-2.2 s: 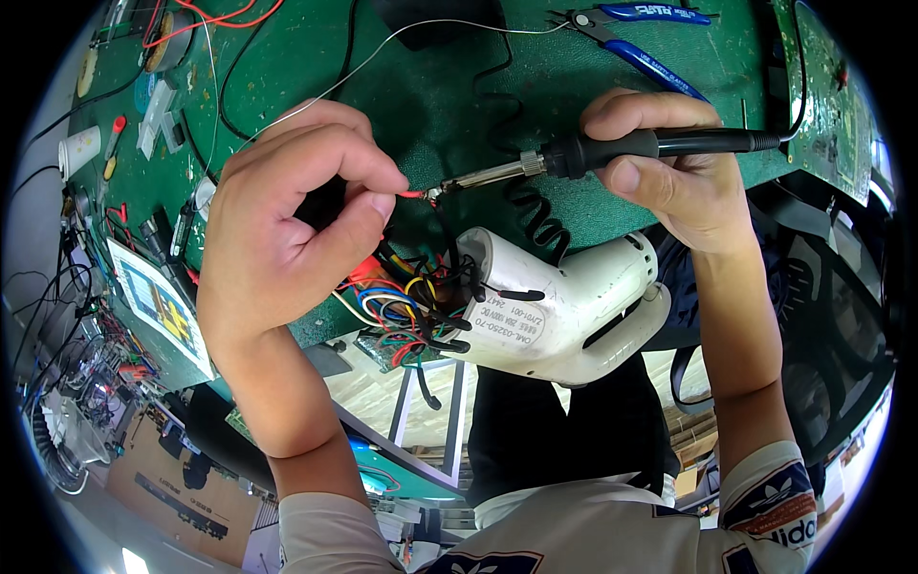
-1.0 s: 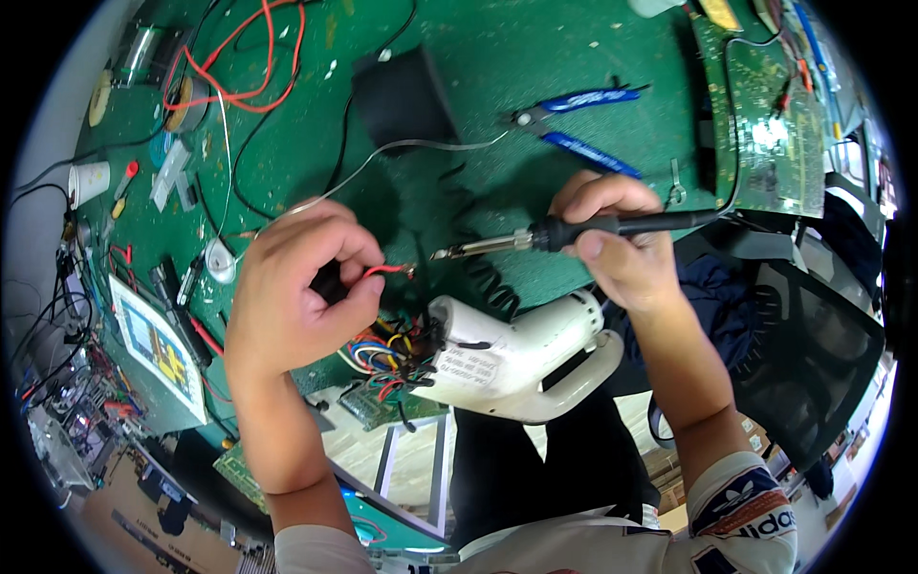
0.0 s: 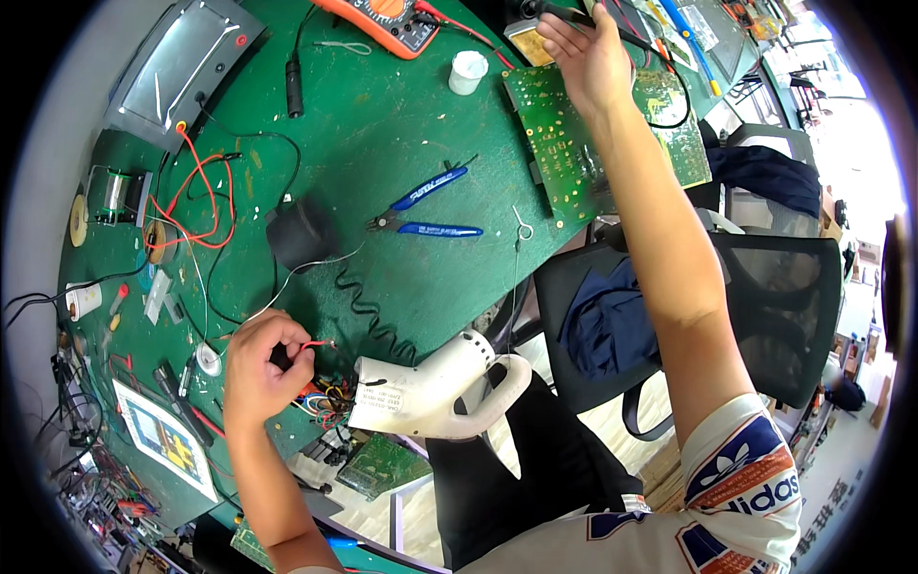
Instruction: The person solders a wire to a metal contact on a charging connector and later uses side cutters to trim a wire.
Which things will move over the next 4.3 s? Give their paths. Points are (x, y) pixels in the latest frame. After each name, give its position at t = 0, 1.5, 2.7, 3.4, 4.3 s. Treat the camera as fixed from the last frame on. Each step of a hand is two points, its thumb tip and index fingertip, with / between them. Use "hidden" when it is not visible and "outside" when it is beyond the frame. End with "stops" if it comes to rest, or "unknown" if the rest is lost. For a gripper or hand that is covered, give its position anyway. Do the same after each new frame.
white charging connector with exposed wires and black cable: (416, 395) (412, 396) (404, 397) (404, 397) (395, 398)
left hand: (301, 355)/(295, 346) (292, 348)/(297, 338) (304, 346)/(303, 337) (304, 345)/(305, 334) (304, 340)/(306, 311)
right hand: (599, 3)/(564, 8) (348, 366)/(354, 356) (358, 370)/(367, 364) stops

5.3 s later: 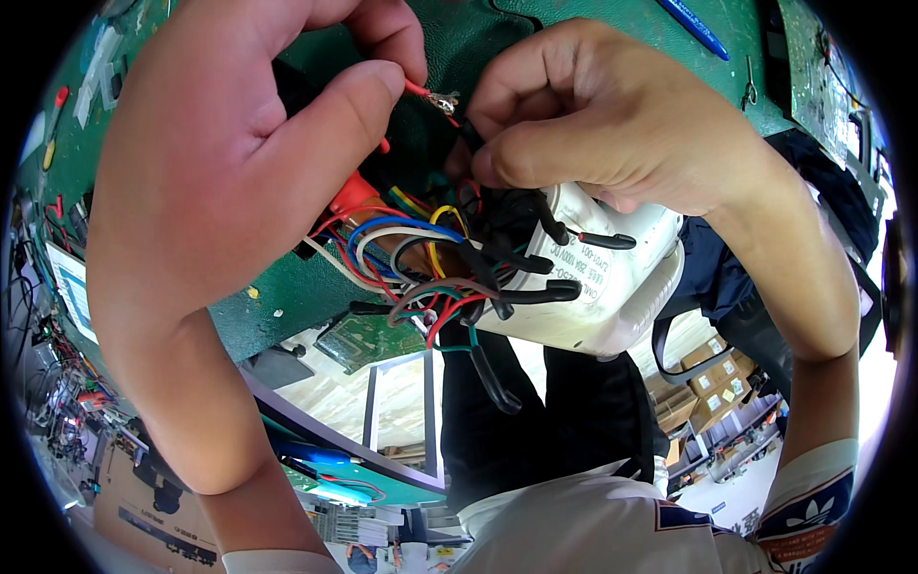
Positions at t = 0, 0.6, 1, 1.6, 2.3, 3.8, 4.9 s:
white charging connector with exposed wires and black cable: (588, 276) (599, 275) (603, 268) (607, 271) (600, 270) (547, 256) (350, 282)
left hand: (386, 90)/(422, 8) (406, 85)/outside (386, 91)/(416, 9) (373, 94)/(399, 36) (343, 104)/(367, 82) (363, 87)/(372, 62) (506, 354)/(481, 308)
right hand: (494, 171)/(485, 166) (486, 175)/(495, 177) (480, 178)/(482, 177) (489, 177)/(495, 184) (485, 181)/(488, 180) (646, 156)/(606, 178) (528, 233)/(476, 258)

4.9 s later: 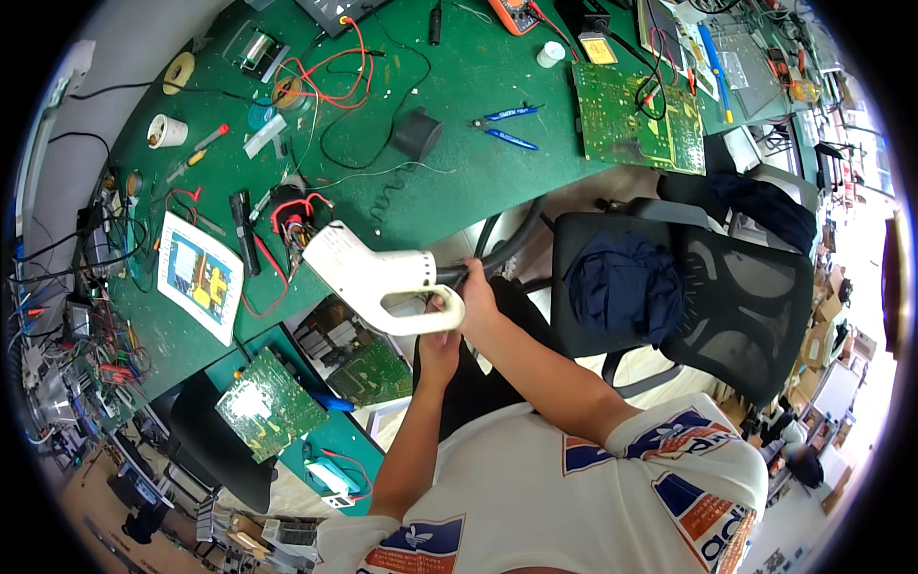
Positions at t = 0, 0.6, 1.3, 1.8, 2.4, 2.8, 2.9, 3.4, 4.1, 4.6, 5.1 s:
white charging connector with exposed wires and black cable: (373, 278) (351, 268) (353, 266) (337, 298) (329, 210) (330, 201) (321, 198) (325, 181) (310, 178) (306, 172) (302, 165)
left hand: (455, 327)/(440, 300) (344, 296)/(345, 276) (336, 280)/(341, 264) (309, 331)/(321, 283) (267, 220)/(320, 199) (278, 193)/(305, 194) (280, 181)/(300, 189) (305, 162)/(299, 158) (331, 174)/(291, 148) (327, 156)/(288, 139) (300, 108)/(294, 120)
right hand: (464, 259)/(438, 273) (436, 248)/(419, 261) (482, 238)/(481, 211) (489, 318)/(490, 304) (462, 306)/(468, 297) (435, 326)/(438, 312) (420, 327)/(424, 314) (378, 325)/(392, 321) (359, 328)/(373, 316) (398, 332)/(416, 328) (354, 334)/(370, 328)

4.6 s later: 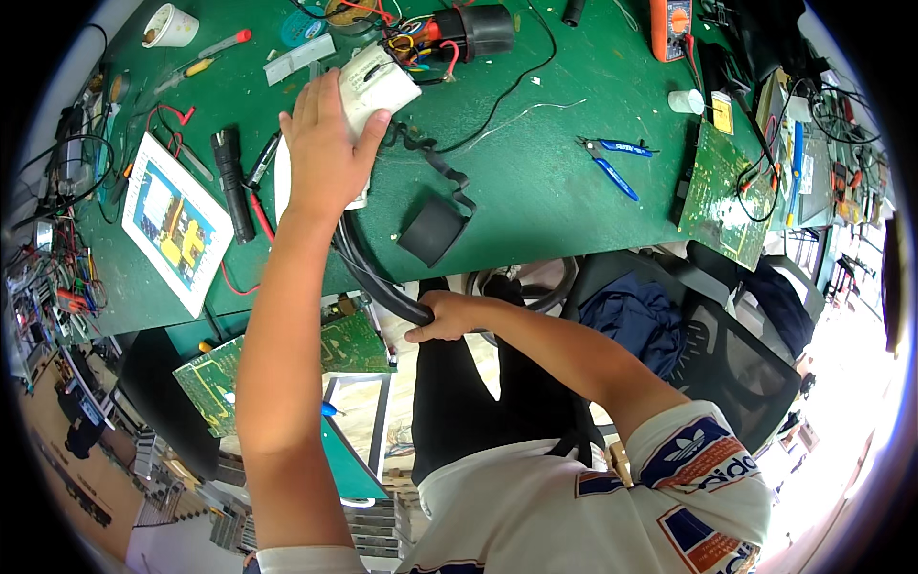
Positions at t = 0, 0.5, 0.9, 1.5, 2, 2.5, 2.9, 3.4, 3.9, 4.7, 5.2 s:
white charging connector with exposed wires and black cable: (344, 122) (341, 111) (351, 105) (346, 95) (349, 84) stops
left hand: (384, 111)/(333, 70) (368, 31)/(349, 46) (374, 25)/(350, 47) (385, 31)/(379, 28) (410, 79)/(413, 60) (419, 79)/(414, 62) (413, 86)/(410, 65) (411, 78)/(411, 66) stops
right hand: (409, 345)/(427, 339) (356, 337)/(373, 327) (358, 343)/(377, 338) (511, 262)/(505, 250) (471, 67)/(462, 50) (469, 71)/(469, 58) (469, 71)/(469, 58) (467, 75)/(462, 54) (460, 74)/(453, 54) (456, 78)/(450, 62) (457, 78)/(446, 59)

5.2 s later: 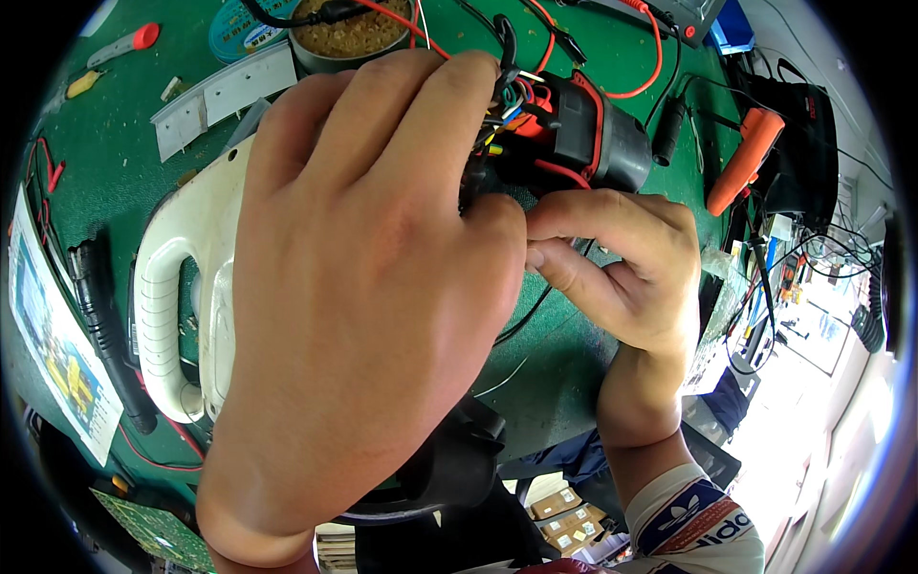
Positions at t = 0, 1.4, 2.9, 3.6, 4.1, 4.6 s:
white charging connector with exposed wires and black cable: (301, 218) (297, 208) (290, 209) (301, 214) (301, 221) (280, 226)
left hand: (449, 236)/(454, 215) (438, 243)/(445, 217) (446, 232)/(445, 218) (431, 223)/(454, 191) (438, 214)/(450, 186) (436, 218)/(446, 193)
right hand: (527, 252)/(529, 219) (516, 272)/(522, 198) (519, 243)/(525, 219) (513, 244)/(528, 203) (517, 212)/(527, 204) (509, 243)/(531, 171)

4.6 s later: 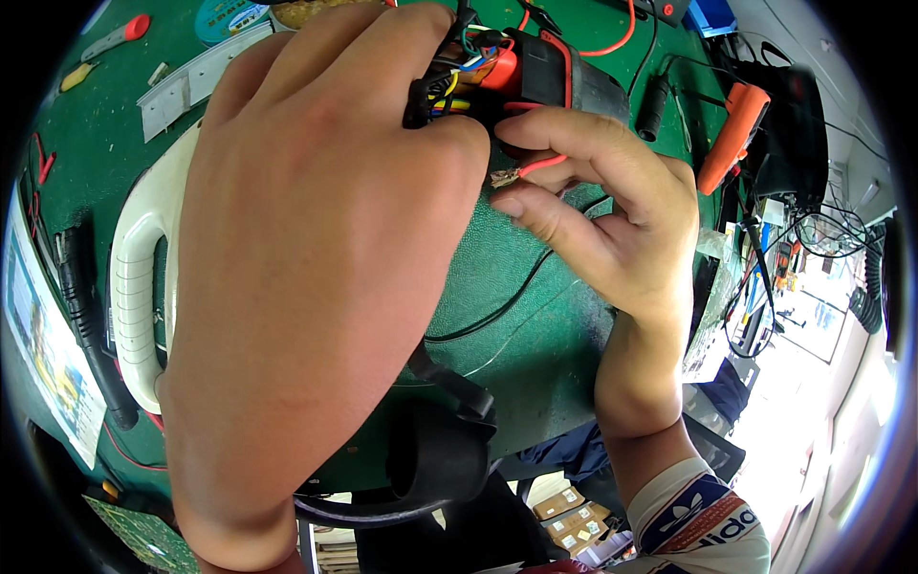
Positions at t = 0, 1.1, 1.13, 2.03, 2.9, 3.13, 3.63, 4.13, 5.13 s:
white charging connector with exposed wires and black cable: (270, 187) (275, 180) (274, 180) (275, 173) (275, 170) (274, 171) (295, 178) (305, 192) (282, 186)
left hand: (423, 178)/(432, 149) (429, 177)/(439, 148) (427, 178)/(438, 149) (423, 183)/(415, 167) (424, 190)/(424, 169) (422, 192)/(431, 164) (406, 173)/(419, 141) (423, 202)/(433, 173) (411, 201)/(417, 175)
right hand: (498, 208)/(517, 134) (510, 185)/(513, 171) (510, 187)/(511, 173) (502, 200)/(517, 177) (498, 210)/(506, 178) (503, 200)/(508, 179) (511, 178)/(522, 140) (532, 157)/(522, 133) (505, 174)/(514, 154)

